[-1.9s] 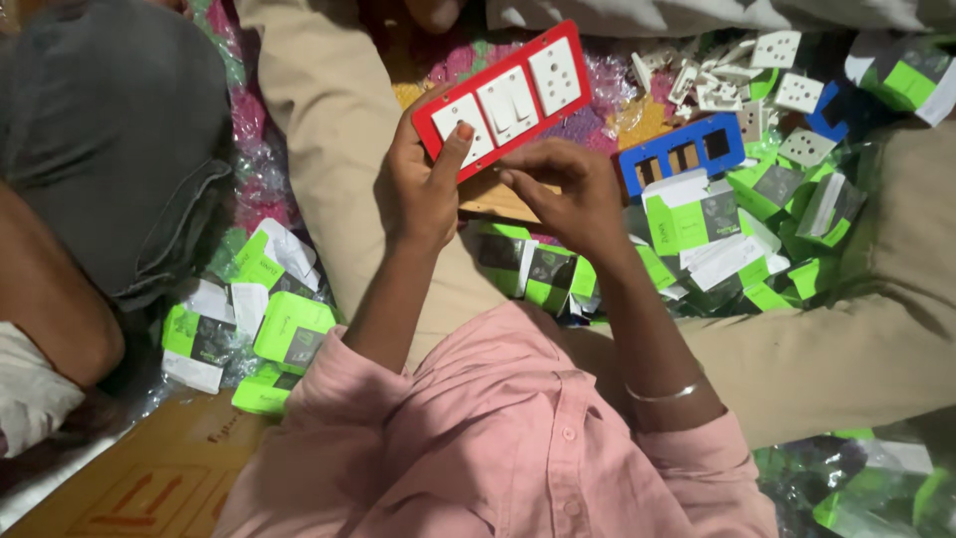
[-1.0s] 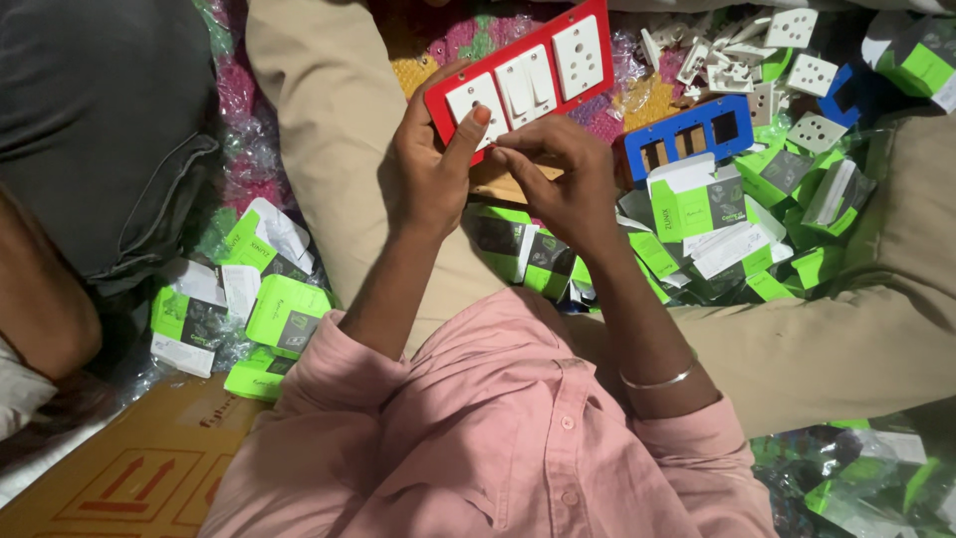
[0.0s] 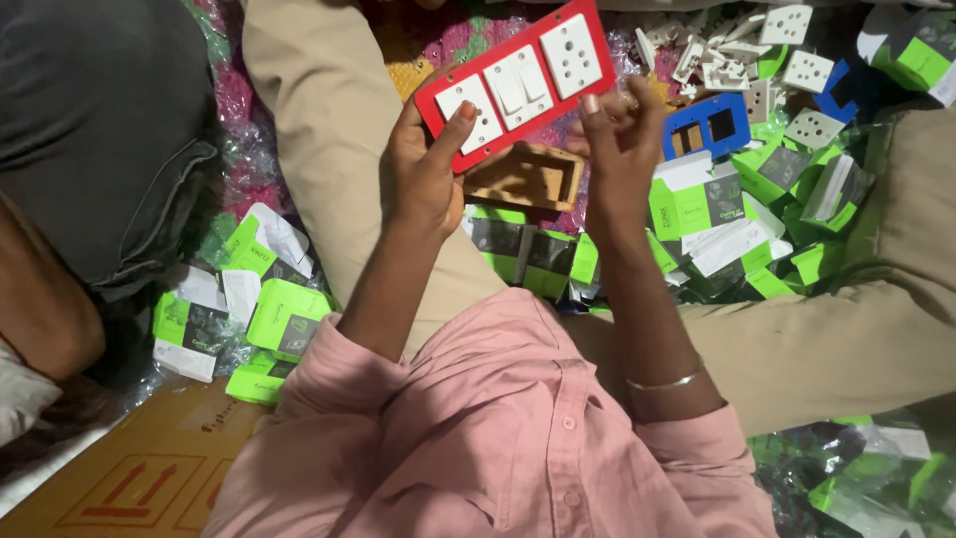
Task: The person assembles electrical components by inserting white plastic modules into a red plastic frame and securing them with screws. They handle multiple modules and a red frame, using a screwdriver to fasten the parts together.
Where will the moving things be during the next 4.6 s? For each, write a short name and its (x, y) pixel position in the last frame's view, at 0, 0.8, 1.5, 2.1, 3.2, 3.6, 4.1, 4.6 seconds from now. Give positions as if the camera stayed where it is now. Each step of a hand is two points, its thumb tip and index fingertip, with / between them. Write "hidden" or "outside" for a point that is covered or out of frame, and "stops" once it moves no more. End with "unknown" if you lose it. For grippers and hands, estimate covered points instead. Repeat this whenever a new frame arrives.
red switch plate with white modules: (514, 85) (565, 100) (566, 111) (495, 42) (410, 10) outside (409, 0) (428, 5)
left hand: (468, 112)/(455, 72) (484, 171)/(529, 144) (490, 169)/(520, 135) (440, 121)/(442, 90) (398, 105)/(387, 67) (397, 107)/(383, 70) (395, 106)/(380, 68) (415, 110)/(398, 68)
right hand: (583, 103)/(608, 84) (611, 105)/(598, 94) (602, 104)/(588, 111) (636, 17)/(619, 20) (475, 58)/(469, 44) (452, 74)/(459, 61) (442, 62)/(450, 54) (484, 70)/(501, 67)

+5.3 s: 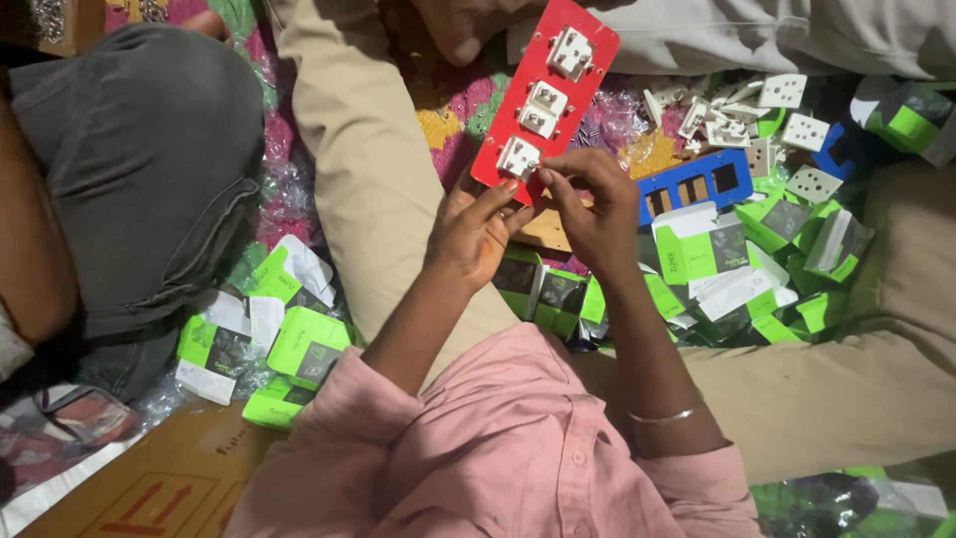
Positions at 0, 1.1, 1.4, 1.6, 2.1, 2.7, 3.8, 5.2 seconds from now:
red switch plate with white modules: (544, 108) (555, 111) (542, 117) (545, 119) (544, 122) (547, 112) (552, 114) (545, 130)
left hand: (508, 185)/(506, 152) (517, 190)/(512, 148) (511, 192)/(506, 151) (508, 196)/(503, 156) (508, 193)/(502, 161) (513, 190)/(500, 149) (519, 188)/(508, 146) (524, 196)/(506, 167)
right hand: (547, 174)/(548, 163) (546, 180)/(553, 165) (538, 189)/(544, 173) (536, 185)/(542, 174) (536, 187)/(538, 177) (541, 186)/(543, 172) (543, 181)/(550, 168) (541, 196)/(542, 182)

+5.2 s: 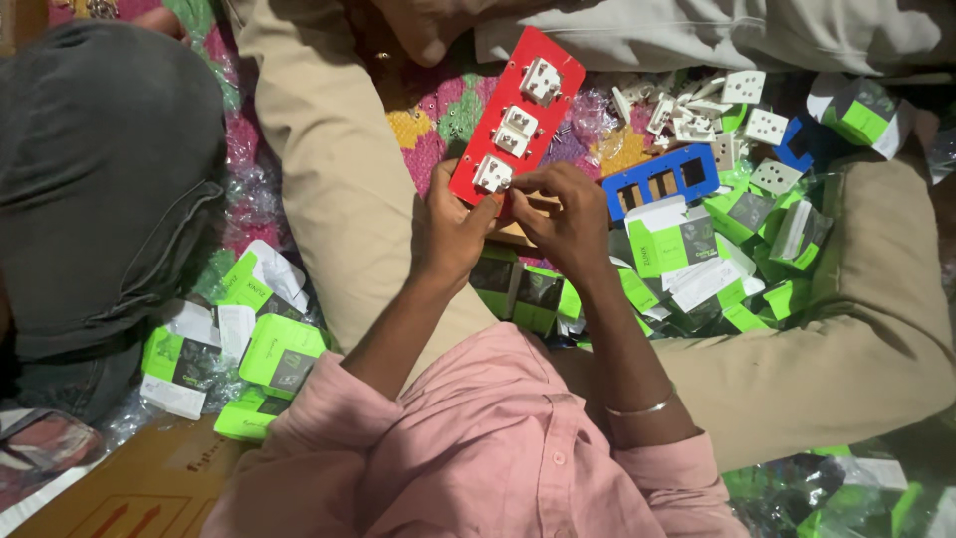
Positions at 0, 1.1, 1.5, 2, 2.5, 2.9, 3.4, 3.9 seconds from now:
red switch plate with white modules: (517, 129) (512, 128) (510, 126) (510, 124) (509, 122) (508, 122) (506, 120) (460, 120)
left hand: (499, 195)/(480, 166) (497, 195)/(477, 162) (493, 194)/(475, 164) (493, 193)/(474, 165) (493, 194)/(474, 163) (491, 192)/(472, 163) (491, 189)/(470, 159) (456, 196)/(418, 149)
right hand: (515, 194)/(516, 180) (511, 194)/(511, 179) (508, 192)/(513, 181) (510, 193)/(513, 180) (508, 194)/(517, 181) (506, 198)/(516, 173) (504, 198)/(514, 176) (476, 200)/(485, 184)

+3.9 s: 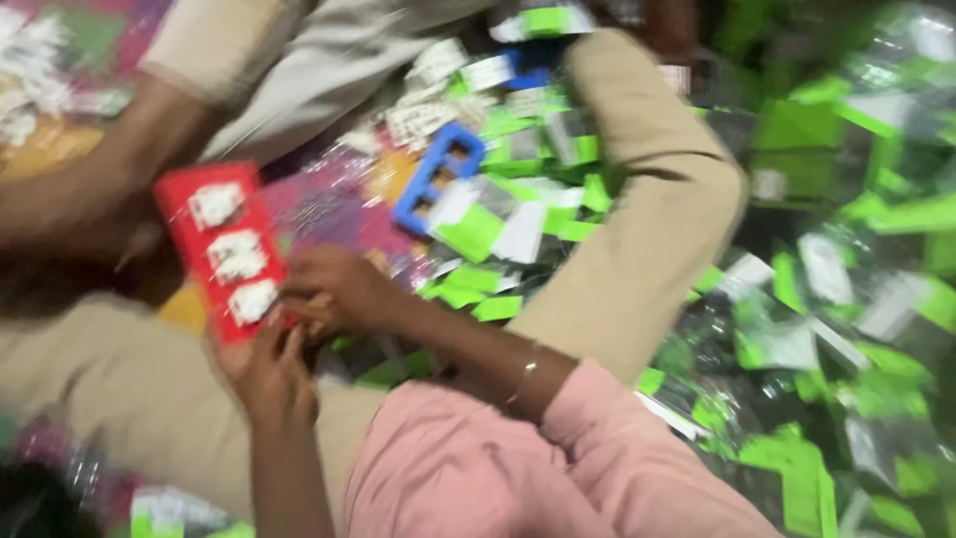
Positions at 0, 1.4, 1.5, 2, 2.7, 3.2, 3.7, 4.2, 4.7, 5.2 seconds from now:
red switch plate with white modules: (232, 254) (224, 250) (226, 251) (226, 248) (245, 232) (243, 230) (246, 226) (253, 228) (260, 227) (267, 227)
left hand: (278, 314)/(220, 301) (268, 308)/(220, 295) (269, 309)/(223, 296) (271, 307)/(226, 292) (286, 291)/(255, 280) (283, 291)/(249, 279) (285, 290)/(244, 279) (289, 291)/(255, 278) stops
right hand: (287, 310)/(285, 292) (281, 307)/(287, 290) (282, 310)/(282, 290) (289, 307)/(276, 276) (297, 294)/(293, 276) (304, 296)/(287, 271) (302, 294)/(291, 276) (302, 295)/(289, 270) (299, 288)/(290, 268) (291, 292)/(266, 256)

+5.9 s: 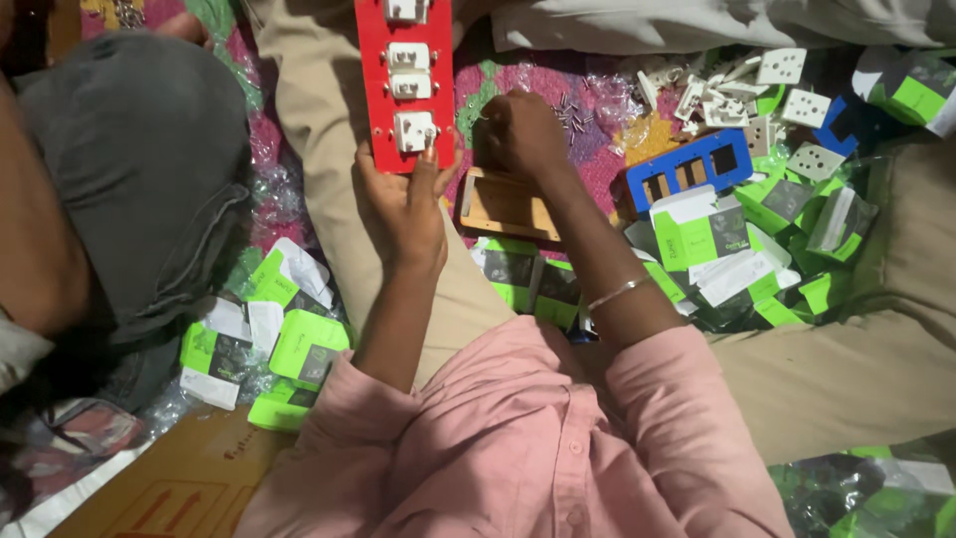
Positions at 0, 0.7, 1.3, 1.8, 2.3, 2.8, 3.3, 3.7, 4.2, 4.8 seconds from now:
red switch plate with white modules: (409, 70) (504, 98) (557, 220) (506, 224) (522, 241) stops
left hand: (431, 150)/(392, 125) (478, 170)/(459, 132) (492, 179)/(508, 168) (483, 153)/(519, 164) (511, 172)/(543, 189) (515, 173)/(543, 192) (519, 171)/(539, 191) (518, 171)/(539, 190) (515, 172)/(540, 194) (518, 175)/(541, 198)
right hand: (486, 126)/(486, 112) (551, 125)/(561, 124) (593, 194)/(596, 192) (578, 208)/(581, 206) (562, 209)/(563, 194) (552, 212)/(554, 198) stops

